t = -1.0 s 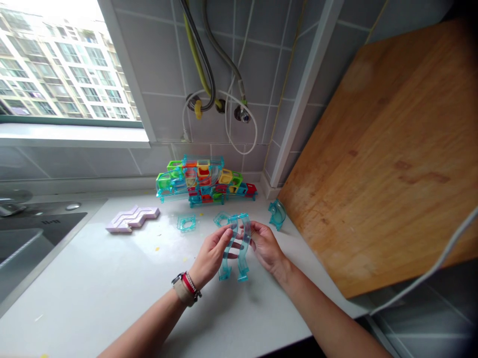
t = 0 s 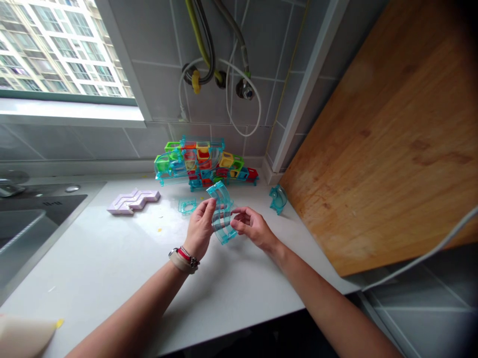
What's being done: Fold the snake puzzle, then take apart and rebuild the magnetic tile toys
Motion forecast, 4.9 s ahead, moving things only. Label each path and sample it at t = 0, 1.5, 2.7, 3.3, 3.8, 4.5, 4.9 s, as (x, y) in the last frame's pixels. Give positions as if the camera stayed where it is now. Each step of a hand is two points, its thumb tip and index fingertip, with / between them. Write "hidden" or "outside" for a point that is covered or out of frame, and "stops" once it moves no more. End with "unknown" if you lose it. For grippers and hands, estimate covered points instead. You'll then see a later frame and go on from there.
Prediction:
teal S-curved half tube: (221, 214) (221, 202) (227, 201) (223, 200) (282, 231) (307, 240) (302, 243)
teal S-curved half tube: (225, 212) (222, 199) (228, 198) (224, 197) (284, 229) (308, 237) (303, 241)
left hand: (215, 199)/(219, 202) (199, 193)/(205, 192) (210, 198)/(210, 198) (199, 194)/(205, 193) (202, 195)/(214, 198) (217, 208)/(223, 216) (218, 209)/(224, 217)
right hand: (233, 221)/(233, 214) (246, 207)/(241, 209) (253, 201)/(248, 203) (240, 216)/(245, 200) (292, 257)/(302, 243) (312, 263)/(330, 254) (310, 271)/(319, 261)

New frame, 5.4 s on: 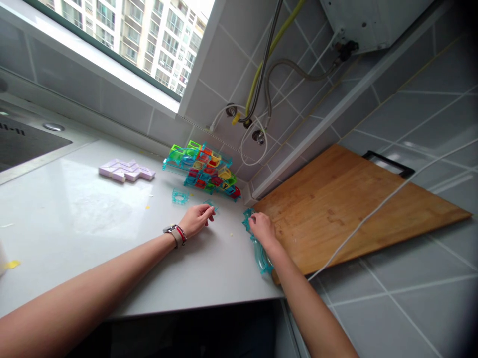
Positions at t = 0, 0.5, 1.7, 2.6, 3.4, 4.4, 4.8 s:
teal S-curved half tube: (261, 257) (261, 257) (263, 252) (261, 244) stops
teal S-curved half tube: (263, 256) (263, 256) (265, 250) (263, 243) stops
small teal square tube half: (180, 198) (180, 198) (180, 198) hidden (204, 201) (216, 215) (215, 215)
small teal square tube half: (212, 208) (212, 208) (212, 208) (215, 206) (228, 208) (221, 215) (218, 213)
left hand: (217, 209)/(215, 218) (217, 209)/(216, 220) (215, 207)/(214, 220) (205, 202)/(205, 199) (200, 193)/(202, 195) (216, 204)/(215, 205) (212, 198)/(213, 201)
right hand: (251, 220)/(250, 220) (250, 215)/(253, 214) (258, 239)/(264, 243) (211, 215)/(212, 212) (219, 212)/(224, 202) (210, 226)/(212, 207) (208, 227)/(212, 208)

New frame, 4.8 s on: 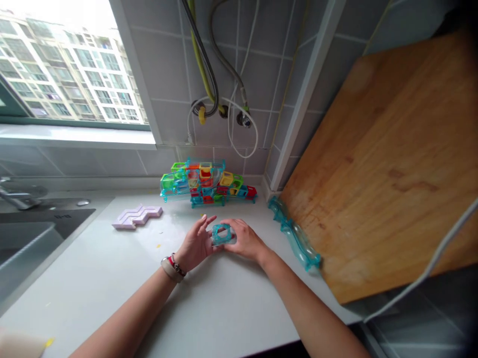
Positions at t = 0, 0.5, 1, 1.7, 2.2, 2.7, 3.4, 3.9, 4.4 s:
small teal square tube half: (220, 236) (251, 218) (256, 217) stops
small teal square tube half: (222, 233) (251, 215) (255, 214) (256, 218) stops
teal straight half tube: hidden hidden hidden hidden hidden hidden hidden (233, 206) (237, 239)
left hand: (210, 218)/(219, 217) (213, 221)/(216, 221) (209, 219)/(216, 222) (209, 219)/(216, 223) (210, 220)/(216, 224) (208, 219)/(216, 224) (210, 220)/(216, 225) (207, 221)/(212, 224) (210, 225)/(216, 230)
right hand: (222, 249)/(219, 225) (251, 225)/(256, 209) (261, 223)/(258, 208) (253, 211)/(256, 198) (211, 170)/(208, 153) (208, 168)/(202, 155) unknown

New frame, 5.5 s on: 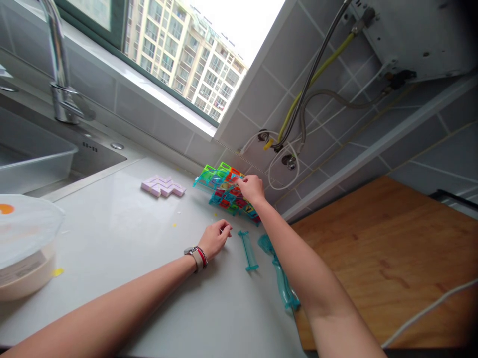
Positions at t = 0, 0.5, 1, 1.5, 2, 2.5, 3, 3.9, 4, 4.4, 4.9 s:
teal straight half tube: (204, 186) (204, 186) (204, 186) (204, 186) (203, 190) (208, 206) (257, 229) (253, 251) (253, 252) (259, 242) (257, 252)
teal elbow half tube: (234, 191) (236, 209) (227, 235) hidden hidden hidden (221, 233) stops
left hand: (231, 227)/(232, 232) (219, 220)/(220, 213) (222, 225)/(229, 224) (224, 234)/(227, 238) (222, 237)/(225, 240) (229, 246)/(232, 253) (233, 263)/(240, 268) (233, 263)/(239, 268) (233, 263)/(240, 268) (233, 263)/(240, 268) (242, 249)/(243, 247)
right hand: (241, 181)/(241, 189) (249, 205)/(253, 213) (232, 226)/(238, 231) (210, 194)/(210, 200) (213, 192)/(212, 194) (215, 200)/(217, 204) (252, 229)/(260, 233) (248, 245)/(251, 248) (249, 246)/(252, 250) (257, 237)/(262, 242) (259, 243)/(255, 243)

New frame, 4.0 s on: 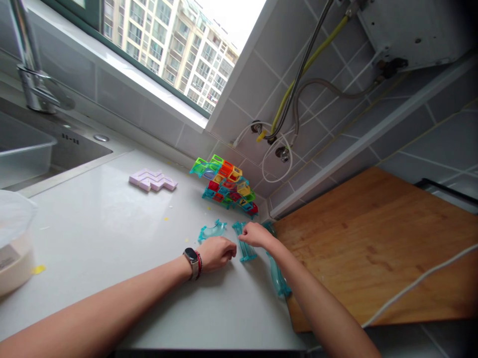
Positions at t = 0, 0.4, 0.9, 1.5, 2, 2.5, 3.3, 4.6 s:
teal straight half tube: (242, 245) (242, 245) (235, 245) (232, 241) (239, 243) (245, 258) (246, 261) (242, 260)
teal straight half tube: (246, 244) (253, 234) (250, 243) (255, 247) (251, 247) (252, 259) (252, 262) (246, 260)
left hand: (227, 255)/(233, 260) (227, 255)/(234, 260) (235, 241)/(236, 240) (241, 232)/(233, 226) (241, 237)/(238, 227) (244, 236)/(241, 228) (242, 235)/(243, 229) (242, 232)/(237, 230)
right hand: (242, 239)/(246, 243) (250, 229)/(255, 234) (252, 235)/(249, 235) (253, 239)/(249, 246) (247, 242)/(244, 240) (239, 256)/(233, 243) (239, 255)/(227, 253) (239, 248)/(232, 248)

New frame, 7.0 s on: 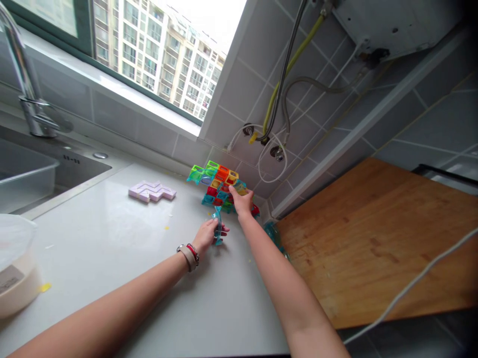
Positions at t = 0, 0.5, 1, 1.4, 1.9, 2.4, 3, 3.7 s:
teal elbow half tube: (218, 226) (217, 226) (214, 225) (228, 229) (239, 227) (247, 232) (233, 239) (245, 231)
teal elbow half tube: (239, 190) (238, 191) (243, 202) (237, 239) (247, 233) (241, 238) (232, 240) (235, 230)
left hand: (221, 217)/(223, 226) (222, 217)/(223, 227) (214, 210)/(219, 226) (225, 216)/(227, 229) (221, 212)/(225, 228) (235, 227)/(233, 228) (224, 215)/(226, 236) (234, 219)/(235, 227)
right hand: (231, 186)/(243, 190) (230, 187)/(231, 191) (243, 200)/(242, 205) (239, 232)/(235, 233) (245, 232)/(247, 224) (244, 233)/(241, 230) (234, 249)/(224, 236) (241, 233)/(240, 225)

